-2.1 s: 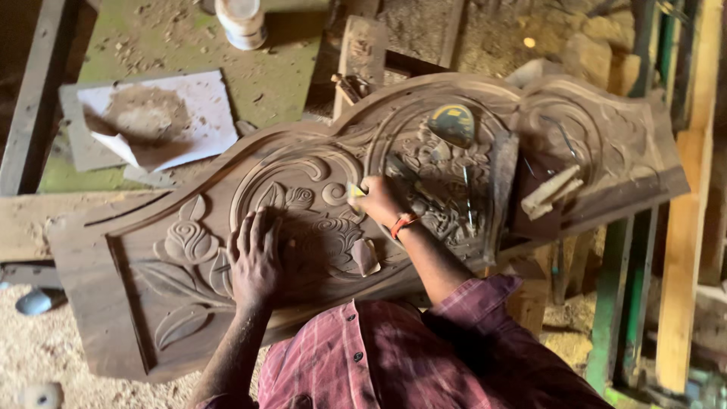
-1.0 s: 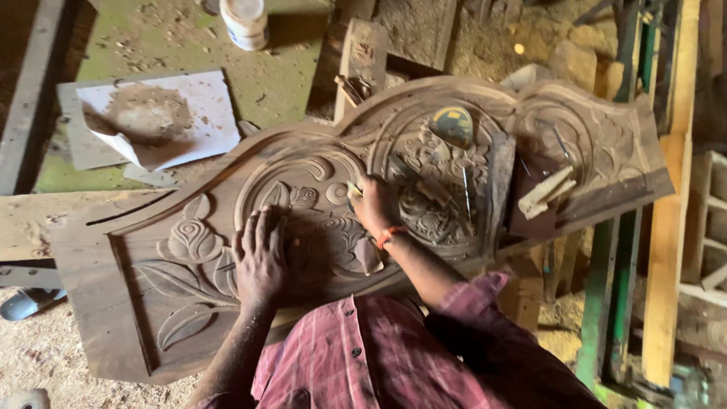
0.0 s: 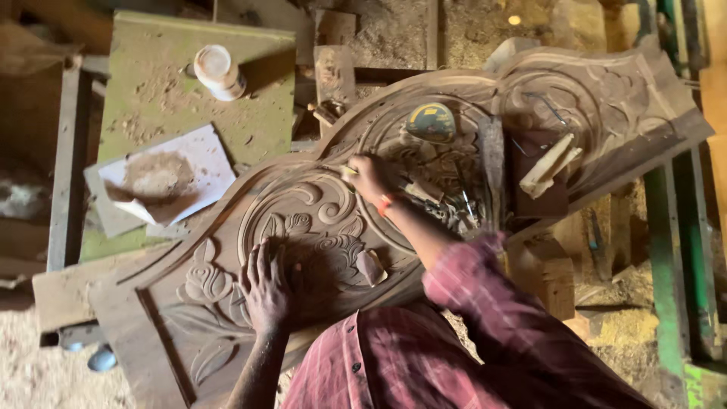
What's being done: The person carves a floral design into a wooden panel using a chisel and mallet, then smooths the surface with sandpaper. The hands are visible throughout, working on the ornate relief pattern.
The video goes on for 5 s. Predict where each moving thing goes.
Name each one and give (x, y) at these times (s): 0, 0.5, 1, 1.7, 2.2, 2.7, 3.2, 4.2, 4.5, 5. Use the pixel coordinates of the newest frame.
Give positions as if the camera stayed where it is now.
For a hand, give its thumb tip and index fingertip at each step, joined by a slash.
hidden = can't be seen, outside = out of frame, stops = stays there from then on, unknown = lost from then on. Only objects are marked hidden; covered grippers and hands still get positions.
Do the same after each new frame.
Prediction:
small glue bottle with yellow label: (349, 172) (371, 200) (392, 226) (363, 210) (419, 211) (489, 181) (495, 184) stops
small folded piece of sandpaper: (370, 267) (370, 267) (370, 267) (370, 267) (370, 267) (370, 267) (385, 275) (345, 207) stops
left hand: (297, 262)/(278, 243) (301, 262)/(283, 241) (300, 265)/(285, 242) (293, 278)/(282, 247) (294, 286)/(294, 268) (283, 292)/(283, 273) (275, 286)/(260, 271) (281, 284)/(265, 275) stops
right hand: (342, 170)/(352, 172) (359, 194)/(363, 198) (387, 233)/(392, 228) (357, 222)/(362, 220) (415, 216)/(415, 211) (491, 181)/(495, 174) (392, 281)/(393, 256) (359, 211)/(344, 208) (370, 220)/(353, 217) (349, 199)/(341, 201)

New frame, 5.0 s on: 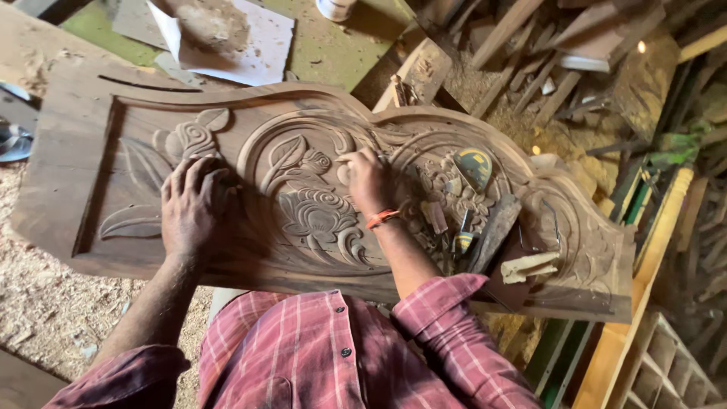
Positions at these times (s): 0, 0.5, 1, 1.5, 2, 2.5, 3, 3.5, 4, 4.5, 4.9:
small folded piece of sandpaper: (344, 170) (333, 176) (354, 152) (347, 163) (372, 234) (368, 246) stops
dark wooden stick mallet: (493, 235) (493, 235) (493, 235) (493, 235) (493, 235) (494, 245) (484, 246) (488, 248) (503, 244) (473, 185) (464, 189)
left hand: (231, 186)/(223, 166) (226, 190)/(219, 170) (227, 174)/(225, 155) (229, 173)/(224, 154) (221, 168)/(215, 151) (282, 146)/(287, 133) (379, 163)/(390, 157) (379, 168)/(387, 157) (381, 169)/(393, 158) (380, 163)/(393, 154) (376, 161)/(391, 154)
right hand: (347, 164)/(339, 160) (348, 170)/(339, 169) (344, 158)/(341, 167) (340, 175)/(335, 180) (374, 236)/(371, 222) (456, 270)/(475, 265) (451, 271)/(488, 266) (455, 274)/(490, 269) (478, 269)/(482, 267) (441, 230)/(461, 223) (435, 231)/(454, 227)

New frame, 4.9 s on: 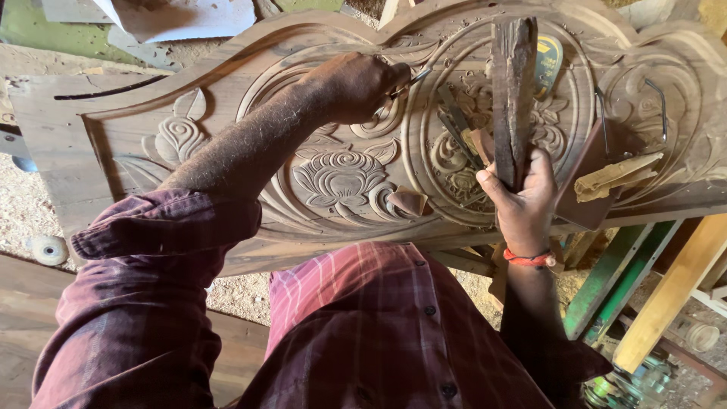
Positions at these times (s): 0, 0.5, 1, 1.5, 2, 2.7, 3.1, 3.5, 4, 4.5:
dark wooden stick mallet: (512, 114) (504, 113) (466, 93) (468, 88) (484, 95) (495, 90) (483, 83) (463, 76) (491, 64) (465, 61)
thin metal chisel: (406, 84) (406, 82) (404, 87) (402, 79) (400, 73) (396, 63) (394, 58) (392, 52) (389, 48) (384, 48)
left hand: (389, 95)/(405, 78) (387, 87)/(402, 77) (374, 90)/(403, 77) (381, 85)/(399, 70) (364, 88)/(395, 67) (363, 91)/(383, 61) (364, 85)/(385, 49) (367, 80)/(380, 49) (369, 83)/(372, 49) (366, 86)/(368, 53)
right hand: (482, 171)/(505, 158) (479, 171)/(501, 155) (455, 151)/(483, 110) (460, 144)/(477, 107) (468, 135)/(483, 91) (477, 121)/(487, 73) (474, 121)/(488, 62) (474, 124)/(486, 62) (480, 105)/(499, 37) (472, 108)/(487, 34)

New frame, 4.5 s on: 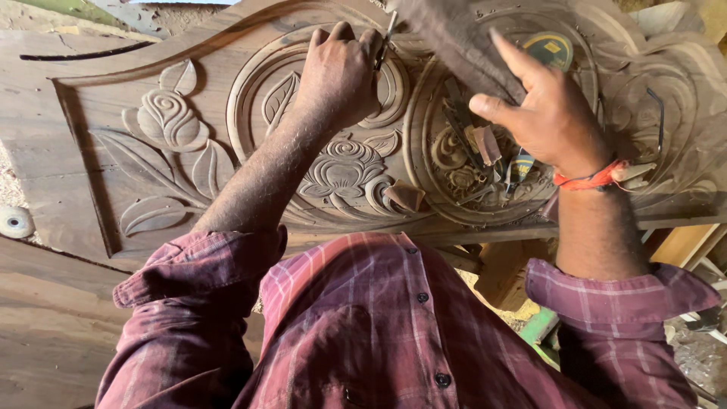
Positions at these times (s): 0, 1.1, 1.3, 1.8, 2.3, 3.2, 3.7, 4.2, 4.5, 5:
dark wooden stick mallet: (468, 51) (487, 84) (510, 96) (505, 101) (487, 91) (473, 88) (460, 80) (481, 73) (477, 69) (477, 63)
thin metal chisel: (384, 43) (385, 55) (389, 59) (391, 58) (395, 67) (392, 60) (386, 57) (382, 50) stops
left hand: (363, 80)/(368, 47) (378, 72)/(375, 60) (378, 79)/(375, 64) (379, 75)/(377, 62) (377, 86)/(383, 65) (376, 82)/(380, 61) (375, 87)/(368, 55) (369, 77)/(367, 49) (368, 75)/(362, 53) (364, 75)/(361, 51)
right hand: (471, 103)/(489, 29) (475, 133)/(487, 113) (493, 152)/(505, 131) (488, 146)/(503, 83) (467, 133)/(485, 74) (457, 135)/(481, 68) (457, 124)/(487, 59) (466, 116)/(488, 48) (463, 115)/(476, 67) (467, 104)/(472, 66)

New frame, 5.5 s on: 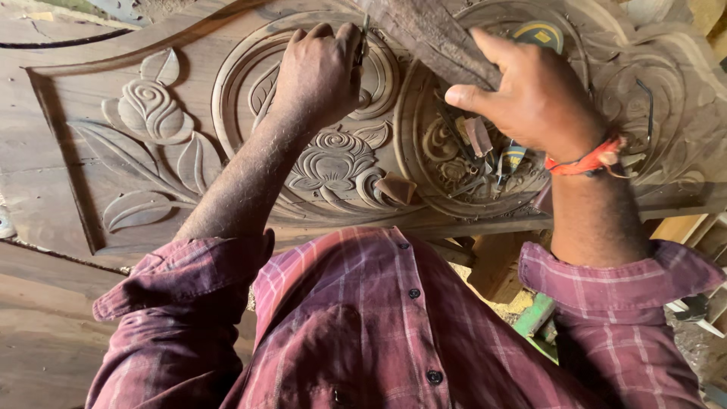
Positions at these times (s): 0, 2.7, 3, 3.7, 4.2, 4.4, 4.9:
dark wooden stick mallet: (437, 43) (374, 28) (367, 38) (351, 60) (343, 64) (346, 71) (517, 93)
thin metal chisel: (362, 43) (331, 70) (326, 76) hidden hidden hidden (284, 32)
left hand: (353, 69)/(345, 47) (335, 73)/(326, 66) (331, 79)/(319, 73) (333, 95)/(315, 90) (334, 103)/(308, 94) (335, 104)/(307, 94) (300, 43)/(286, 32)
right hand: (449, 90)/(476, 19) (401, 69)/outside unknown

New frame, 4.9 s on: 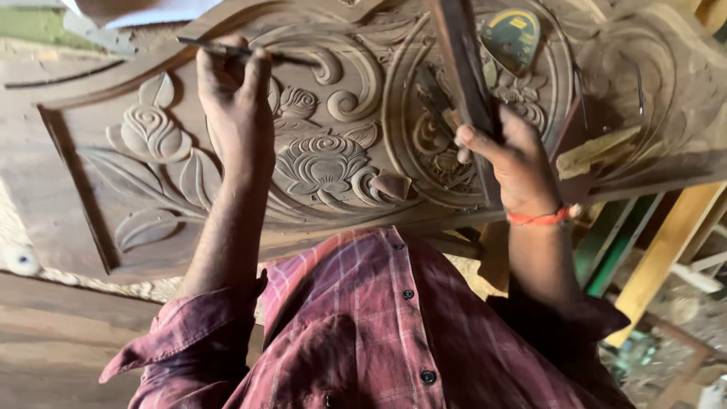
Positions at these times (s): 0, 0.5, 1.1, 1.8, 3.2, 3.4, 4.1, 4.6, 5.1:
dark wooden stick mallet: (469, 91) (504, 199) (501, 208) (480, 220) (451, 214) (466, 189) (489, 180) (486, 182) (486, 195)
thin metal chisel: (248, 52) (311, 106) (322, 137) (319, 164) (348, 198) (306, 202) (348, 78) (400, 93) (411, 72)
left hand: (264, 61)/(249, 53) (320, 112)/(311, 95) (321, 149)/(328, 130) (338, 172)/(334, 175) (352, 213)/(357, 197) (331, 189)/(327, 183) (354, 90)/(349, 86) (398, 104)/(395, 93) (401, 85)/(401, 73)
right hand: (461, 137)/(461, 122) (494, 224)/(494, 214) (489, 234)/(488, 223) (469, 241)/(468, 235) (466, 225)/(480, 211) (466, 214)/(482, 201) (466, 214)/(472, 209) (462, 213)/(469, 208) (461, 221)/(469, 215)

